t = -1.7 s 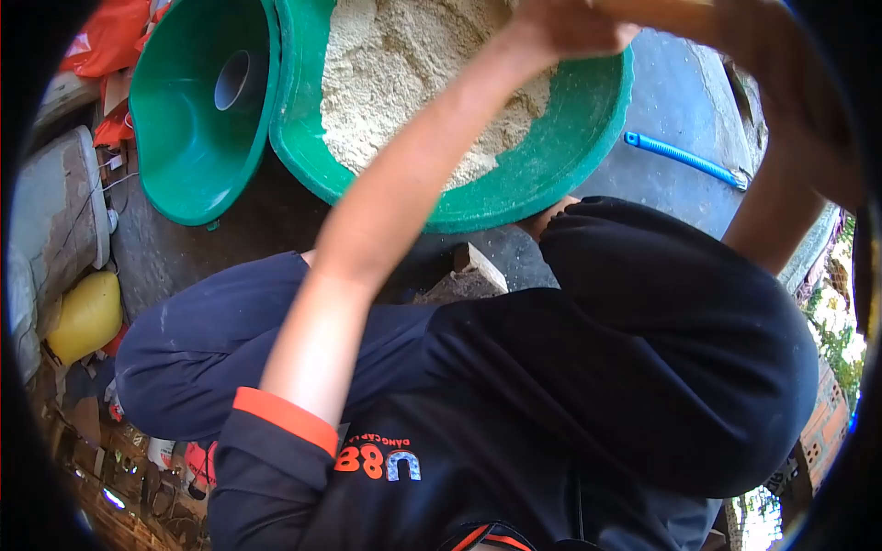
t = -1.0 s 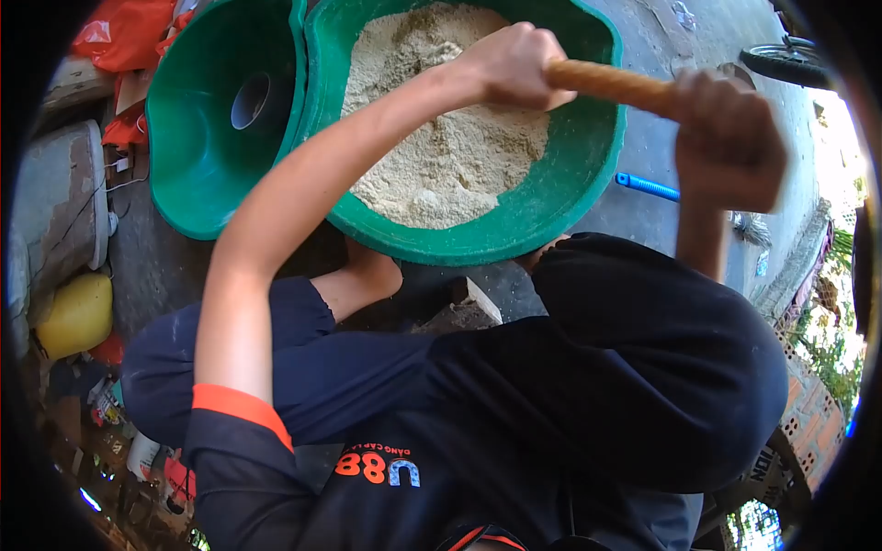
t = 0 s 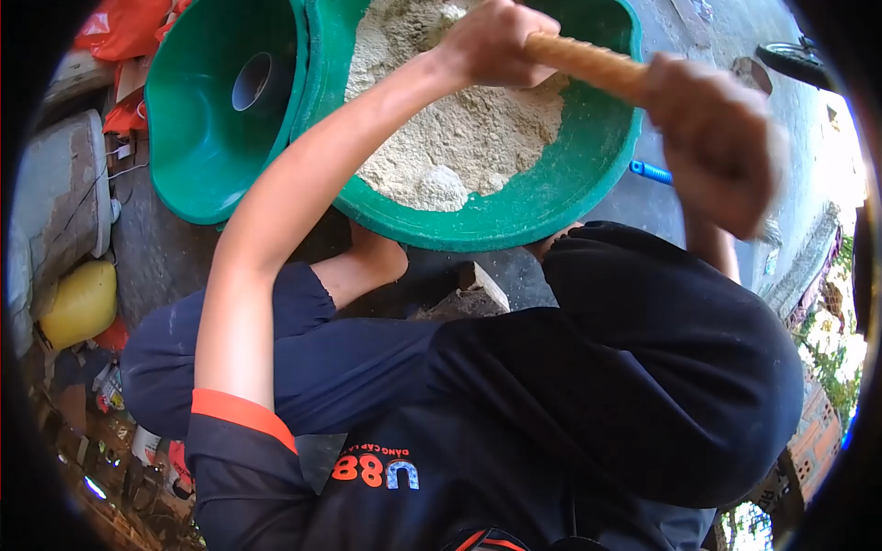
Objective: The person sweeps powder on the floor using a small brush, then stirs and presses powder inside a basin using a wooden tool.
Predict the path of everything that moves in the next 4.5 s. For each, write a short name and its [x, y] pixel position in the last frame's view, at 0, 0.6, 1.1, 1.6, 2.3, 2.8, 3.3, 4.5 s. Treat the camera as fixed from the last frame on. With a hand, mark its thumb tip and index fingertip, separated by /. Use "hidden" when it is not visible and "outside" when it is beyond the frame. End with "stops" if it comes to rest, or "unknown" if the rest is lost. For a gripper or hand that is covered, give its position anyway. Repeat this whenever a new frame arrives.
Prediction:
wooden stirring paddle: [568, 55] [530, 76] [622, 42] [551, 77] [545, 136] [632, 30] [545, 30] [555, 73]
left hand: [542, 57]/[530, 52] [537, 89]/[530, 85] [609, 53]/[586, 50] [538, 76]/[536, 73] [560, 152]/[550, 146] [594, 21]/[588, 8] [536, 51]/[518, 47] [539, 86]/[516, 89]
right hand: [690, 137]/[712, 166] [631, 71]/[609, 119] [786, 49]/[726, 67] [641, 112]/[632, 141] [584, 134]/[607, 160] [779, 151]/[733, 165] outside/[654, 18] [669, 35]/[659, 69]

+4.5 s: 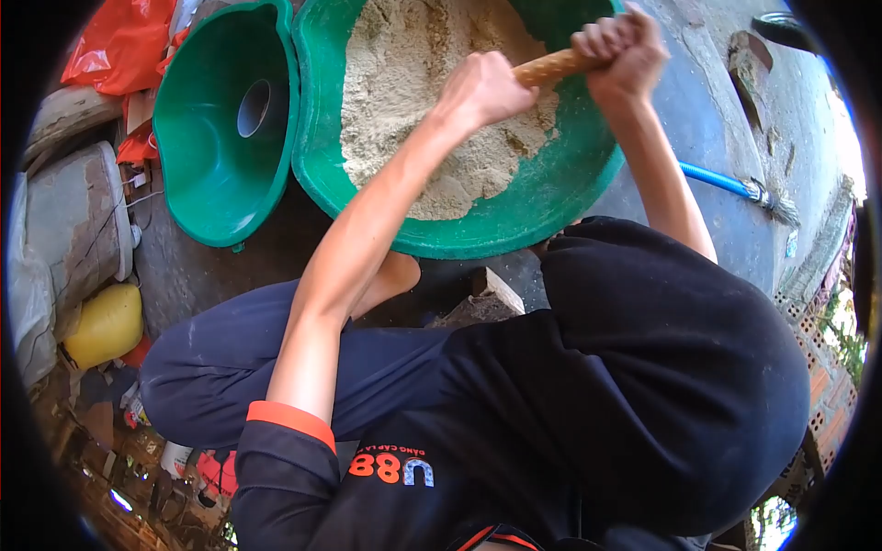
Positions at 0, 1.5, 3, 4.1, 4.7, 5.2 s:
wooden stirring paddle: [537, 70] [553, 99] [514, 38] [458, 37] [493, 37] [513, 82]
left hand: [526, 86]/[503, 92] [570, 99]/[557, 107] [400, 227]/[408, 201] [473, 81]/[463, 70] [503, 63]/[505, 58] [520, 119]/[504, 113]
right hand: [645, 13]/[641, 51] [553, 20]/[561, 49] [569, 3]/[593, 34] [551, 12]/[571, 48] [489, 44]/[511, 59] [543, 31]/[562, 72]

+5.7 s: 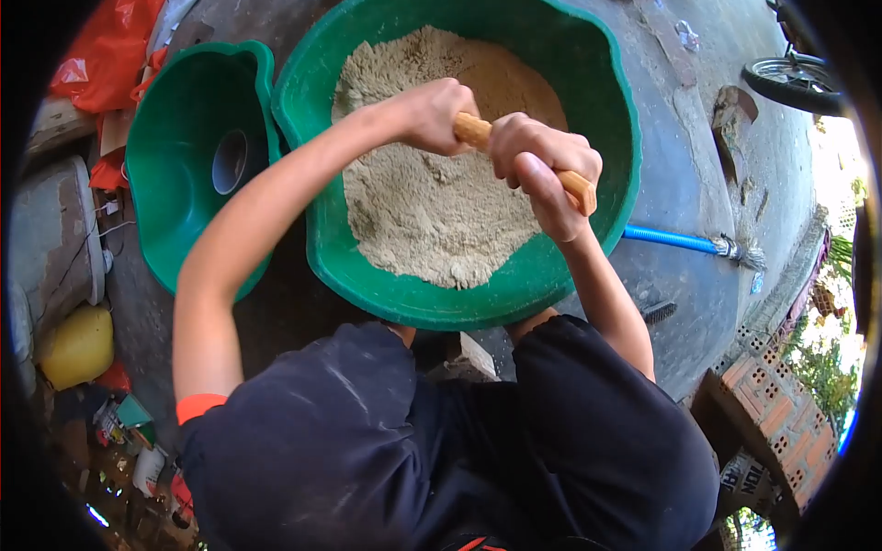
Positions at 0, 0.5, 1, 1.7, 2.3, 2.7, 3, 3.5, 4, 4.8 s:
wooden stirring paddle: [473, 131] [544, 162] [502, 178] [482, 173] [486, 137] [531, 227] [533, 162] [507, 214] [477, 133] [471, 144]
left hand: [460, 146]/[455, 138] [539, 183]/[536, 173] [498, 199]/[477, 198] [466, 187]/[450, 185] [490, 147]/[481, 135] [523, 252]/[500, 241] [529, 180]/[528, 170] [499, 229]/[480, 221] [487, 132]/[467, 119] [462, 145]/[460, 132]
right hand: [517, 157]/[524, 175] [551, 187]/[570, 210] [569, 138]/[577, 186] [556, 152]/[561, 190] [492, 214]/[528, 216] [591, 218]/[591, 247] [529, 211]/[560, 222] [560, 213]/[566, 240] [452, 250]/[490, 238] [460, 272]/[513, 265]

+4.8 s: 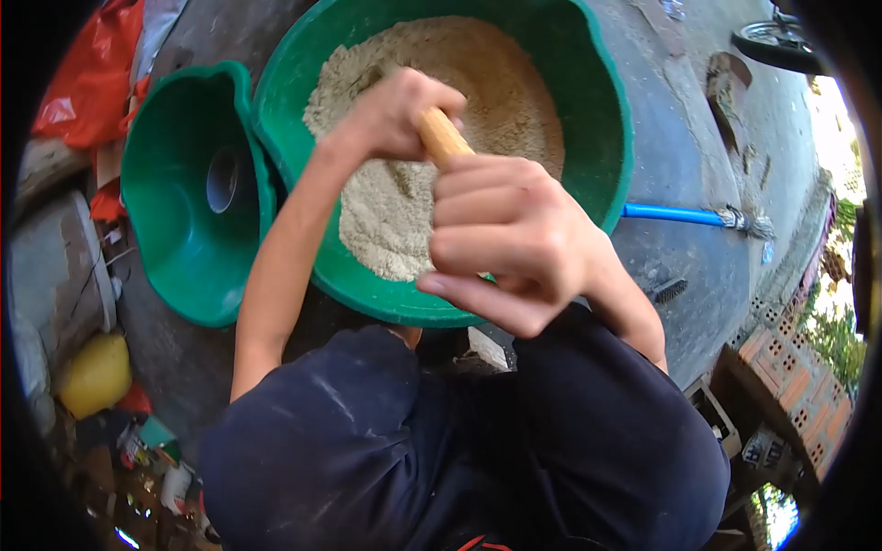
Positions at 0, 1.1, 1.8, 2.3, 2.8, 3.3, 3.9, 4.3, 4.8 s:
wooden stirring paddle: [442, 138] [450, 143] [445, 123] [502, 197] [429, 156] [568, 209] [507, 252] [512, 124] [442, 230]
left hand: [441, 139]/[438, 126] [439, 168]/[428, 168] [472, 127]/[450, 123] [523, 206]/[511, 199] [438, 172]/[441, 163] [521, 185]/[514, 169] [463, 231]/[454, 217] [524, 148]/[512, 136] [444, 250]/[435, 232]
right hand: [431, 274]/[488, 261] [563, 86]/[535, 134] [441, 219]/[465, 211] [472, 170]/[511, 208] [442, 201]/[466, 200] [473, 209]/[478, 197] [483, 292]/[499, 281] [503, 198]/[510, 183] [471, 318]/[487, 307]

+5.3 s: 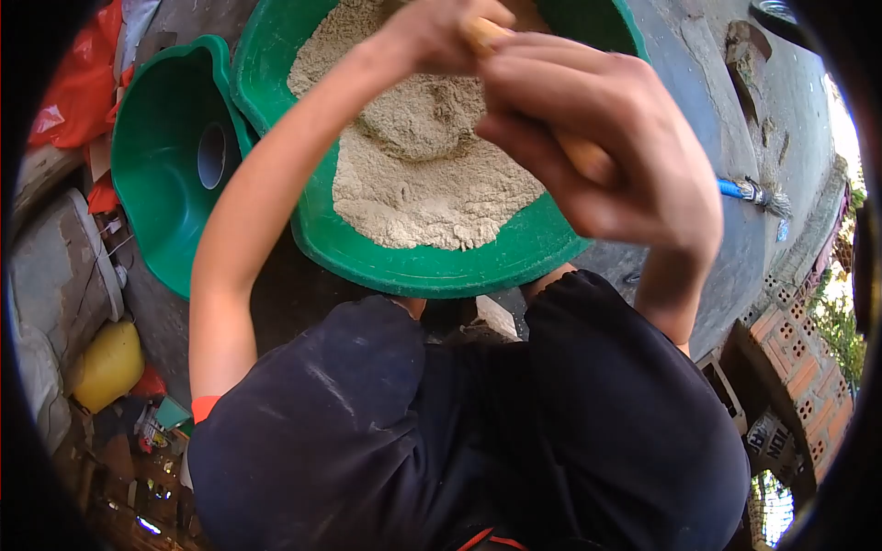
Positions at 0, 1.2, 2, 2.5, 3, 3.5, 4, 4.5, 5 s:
wooden stirring paddle: [485, 36] [420, 90] [434, 73] [543, 152] [440, 100] [543, 72] [472, 147] [496, 76] [447, 153]
left hand: [506, 57]/[473, 47] [430, 120]/[428, 101] [424, 102]/[426, 79] [528, 173]/[527, 158] [437, 117]/[439, 112] [540, 92]/[528, 83] [465, 156]/[462, 160] [526, 95]/[512, 90] [455, 159]/[451, 157]
right hand: [494, 140]/[525, 125] [444, 165]/[456, 149] [502, 156]/[497, 123] [605, 221]/[592, 193] [503, 138]/[502, 113] [557, 194]/[562, 180] [595, 57]/[573, 117] [449, 246]/[511, 207] [540, 118]/[529, 172]

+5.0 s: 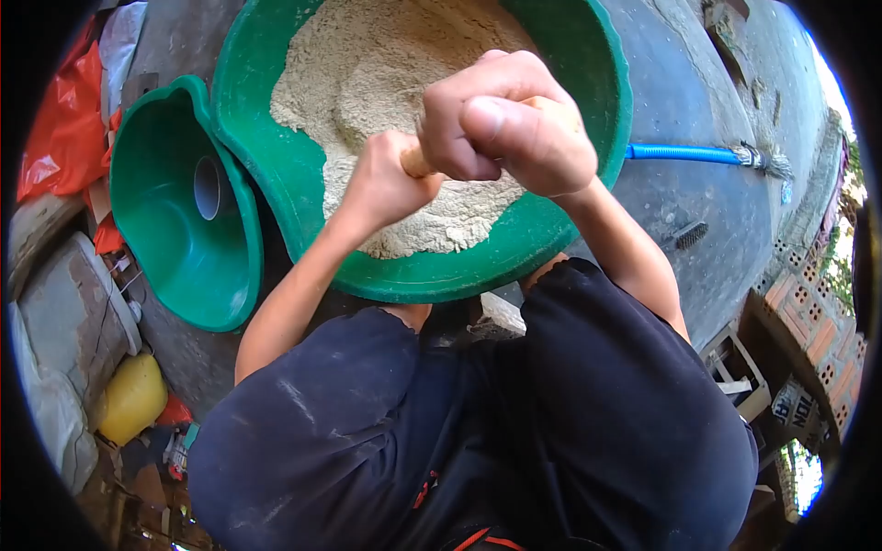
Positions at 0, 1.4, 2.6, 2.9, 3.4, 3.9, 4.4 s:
wooden stirring paddle: [416, 161] [399, 77] [409, 181] [423, 192] [442, 229] [417, 216] [424, 186]
left hand: [435, 163]/[430, 162] [438, 88]/[418, 84] [450, 186]/[434, 176] [472, 190]/[459, 177] [433, 211]/[420, 173] [448, 215]/[441, 163] [455, 200]/[454, 162]
right hand: [466, 121]/[483, 172] [359, 193]/[414, 182] [398, 307]/[470, 262] [383, 313]/[439, 279] [380, 334]/[392, 303] [378, 317]/[403, 298] [391, 279]/[438, 256]

